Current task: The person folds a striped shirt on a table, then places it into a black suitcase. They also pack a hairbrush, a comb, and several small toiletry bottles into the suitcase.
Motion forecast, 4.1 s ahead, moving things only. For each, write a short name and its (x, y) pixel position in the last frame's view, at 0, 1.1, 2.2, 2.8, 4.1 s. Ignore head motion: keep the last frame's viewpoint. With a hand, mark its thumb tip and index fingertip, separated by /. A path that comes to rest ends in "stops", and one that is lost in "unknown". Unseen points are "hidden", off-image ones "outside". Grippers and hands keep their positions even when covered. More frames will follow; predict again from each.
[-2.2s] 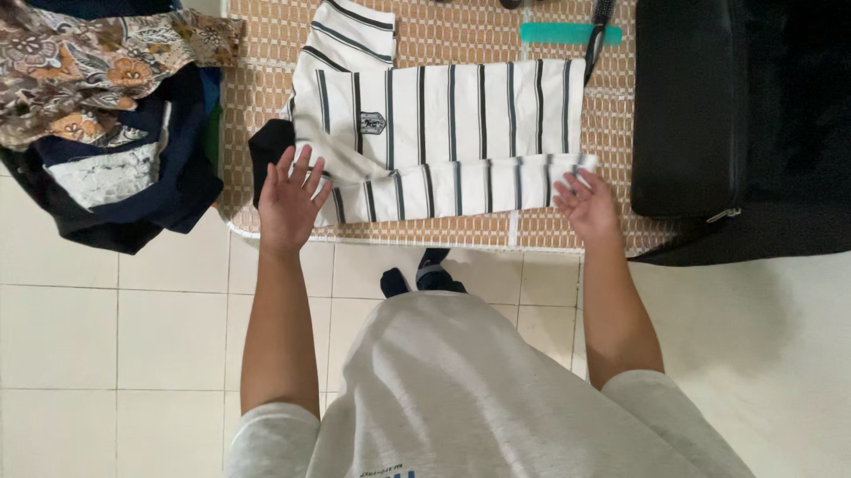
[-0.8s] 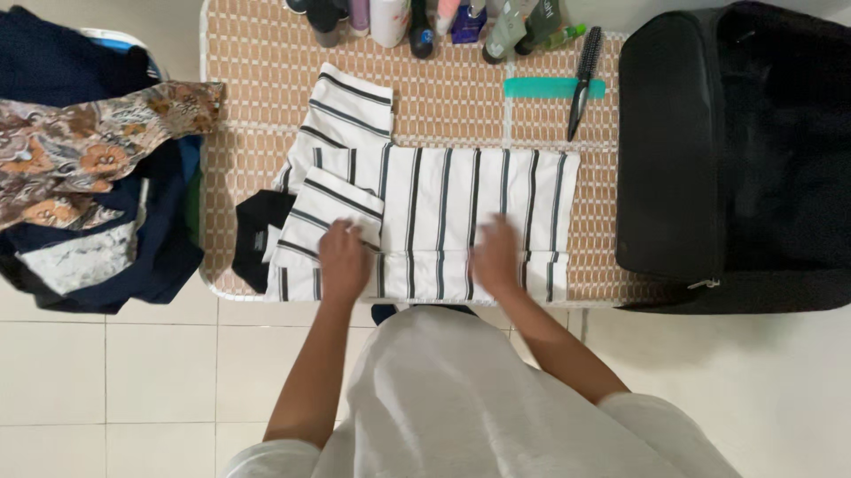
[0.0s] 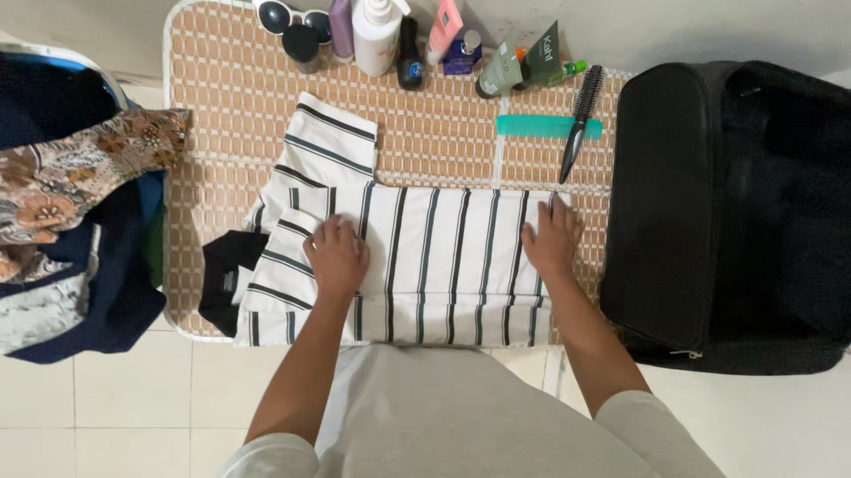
white striped shirt with black collar: (406, 263) (408, 276) (400, 287) (399, 285) (385, 283)
left hand: (358, 244)/(348, 221) (277, 267)/(289, 257) (250, 236)/(253, 247) (263, 218)/(253, 229) (296, 284)/(289, 277)
right hand: (526, 225)/(542, 200) (525, 250)/(533, 244) (562, 273)/(561, 266) (556, 243)/(565, 255) (523, 269)/(538, 263)

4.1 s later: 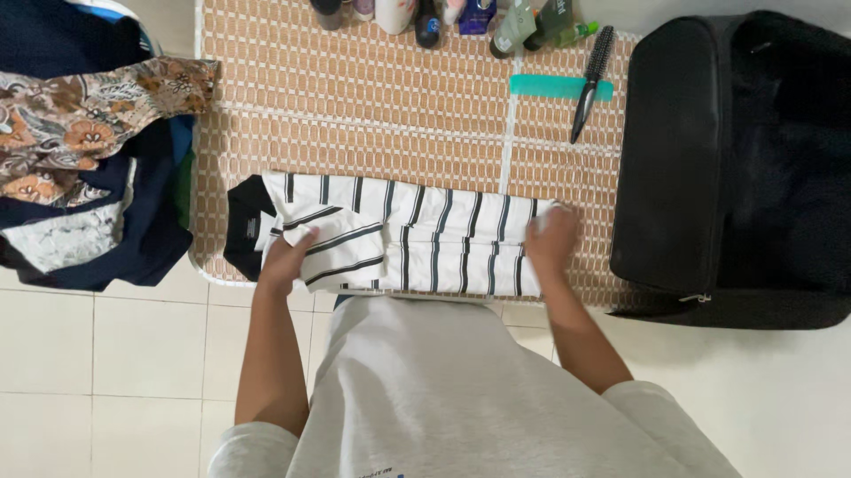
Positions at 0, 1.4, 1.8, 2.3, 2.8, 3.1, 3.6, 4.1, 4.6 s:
left hand: (313, 234)/(306, 232) (267, 192)/(256, 201) (284, 188)/(273, 201) (270, 181)/(262, 193) (269, 180)/(265, 191) (255, 182)/(256, 192) (397, 229)/(386, 194) (401, 230)/(380, 191) (373, 253)/(356, 223)
right hand: (534, 222)/(548, 216) (423, 242)/(419, 257) (438, 239)/(436, 244) (470, 246)/(464, 258) (572, 211)/(582, 216) (569, 209)/(589, 213) (399, 231)/(404, 200) (547, 228)/(565, 208) (400, 263)/(401, 231)

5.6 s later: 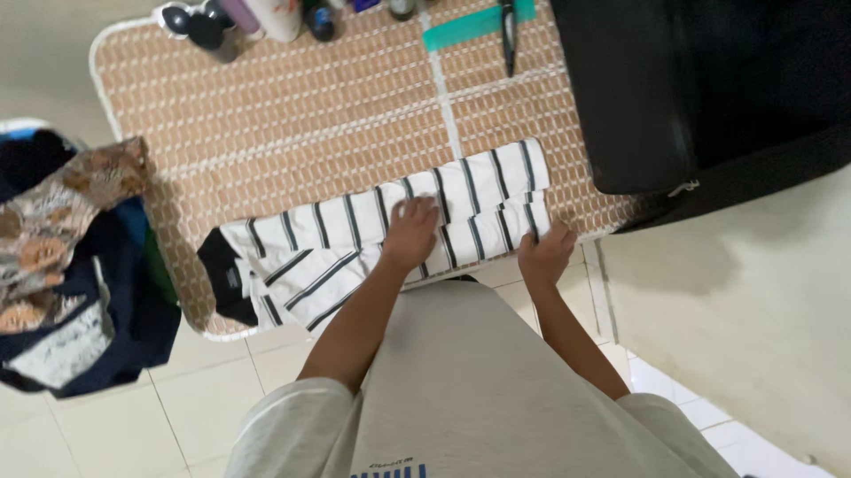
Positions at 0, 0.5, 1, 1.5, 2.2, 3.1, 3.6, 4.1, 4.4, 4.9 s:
white striped shirt with black collar: (383, 236) (386, 240) (394, 238) (357, 243) (355, 252) (354, 254) (350, 256) (351, 255) (336, 258) (306, 270)
left hand: (428, 232)/(434, 210) (501, 184)/(512, 162) (510, 161)/(515, 157) (390, 186)/(406, 183) (477, 262)/(491, 248) (473, 266)/(472, 251) (447, 262)/(447, 250) (488, 278)/(483, 261) (440, 294)/(429, 293) (343, 299)/(322, 311)
right hand: (530, 237)/(556, 223) (537, 236)/(536, 239) (528, 252)/(539, 247) (433, 277)/(439, 264) (474, 170)/(472, 161) (472, 155)/(474, 154) (473, 174)/(476, 179) (465, 181)/(468, 183) (429, 185)/(422, 187) (326, 231)/(315, 205)

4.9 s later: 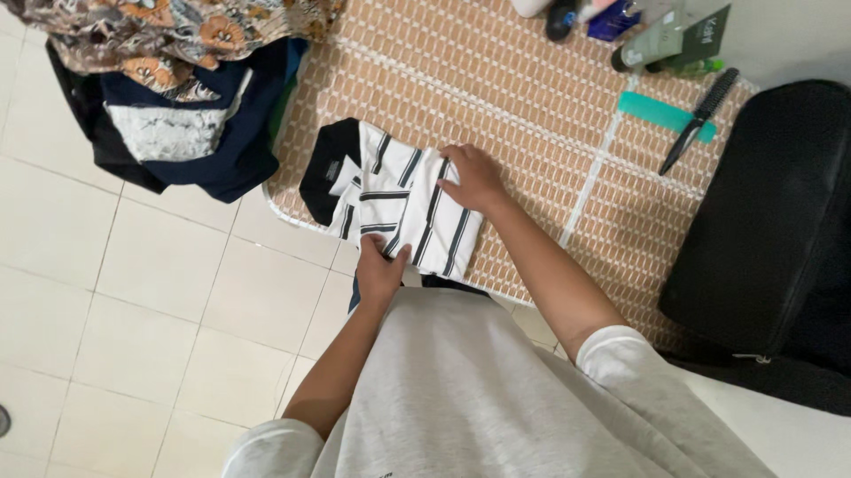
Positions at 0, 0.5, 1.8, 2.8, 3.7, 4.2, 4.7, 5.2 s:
white striped shirt with black collar: (396, 202) (401, 207) (358, 190) (357, 187) (356, 178) (356, 179) (362, 179) (349, 171)
left hand: (409, 249)/(381, 245) (405, 256)/(380, 254) (321, 196)/(321, 184) (319, 204)/(309, 208) (328, 221)/(328, 241) (348, 235)/(351, 251) (366, 243)/(358, 252) (308, 175)/(362, 200)
right hand: (438, 184)/(445, 156) (438, 194)/(447, 173) (379, 144)/(384, 127) (358, 126)/(370, 121) (376, 101)/(388, 114) (386, 125)/(401, 135) (376, 152)/(397, 139) (414, 196)/(388, 153)

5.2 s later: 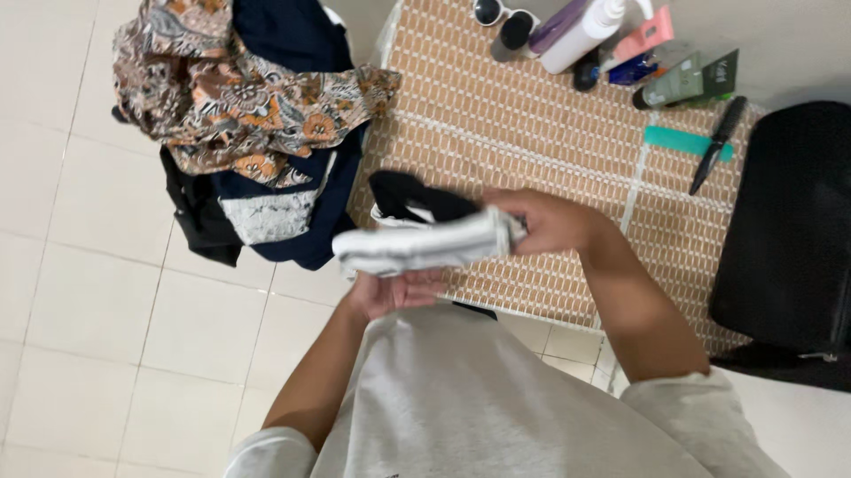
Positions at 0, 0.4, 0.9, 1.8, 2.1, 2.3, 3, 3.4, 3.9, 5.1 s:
white striped shirt with black collar: (425, 234) (482, 238) (470, 232) (501, 243) (549, 264) (612, 277) (842, 326) outside outside (850, 234)
left hand: (378, 241)/(426, 256) (446, 214)/(442, 185) (415, 200)/(413, 178) (464, 217)/(453, 204) (531, 244)/(515, 212) (579, 270)/(550, 236) (787, 309)/(782, 247) outside outside/(847, 212) (838, 273)/outside
right hand: (505, 253)/(475, 217) (545, 255)/(510, 225) (512, 234)/(527, 229) (547, 257)/(546, 233) (589, 279)/(586, 254) (659, 293)/(660, 261) outside outside outside (842, 253)/outside

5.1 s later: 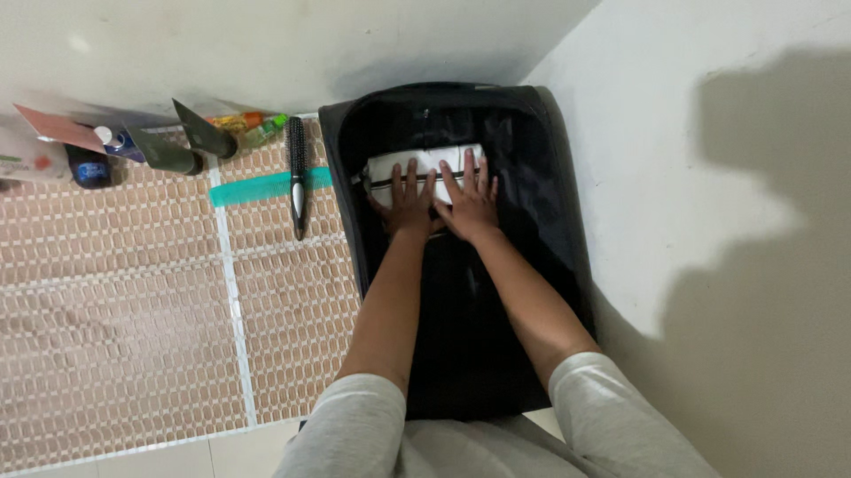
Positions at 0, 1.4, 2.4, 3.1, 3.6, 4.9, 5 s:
black round hairbrush: (296, 177) (296, 177) (306, 162) (410, 190) (494, 176) (460, 158) (460, 158)
left hand: (445, 225)/(433, 170) (262, 245)/(254, 213) (242, 288)/(231, 263) (339, 263)/(326, 231) (372, 255)/(365, 218) (255, 241)/(237, 218) (223, 241)/(209, 222)
right hand: (436, 204)/(442, 162) (320, 214)/(320, 205) (302, 210)/(309, 212) (380, 258)/(391, 241) (492, 211)/(504, 191) (284, 204)/(280, 202) (286, 194)/(283, 193)

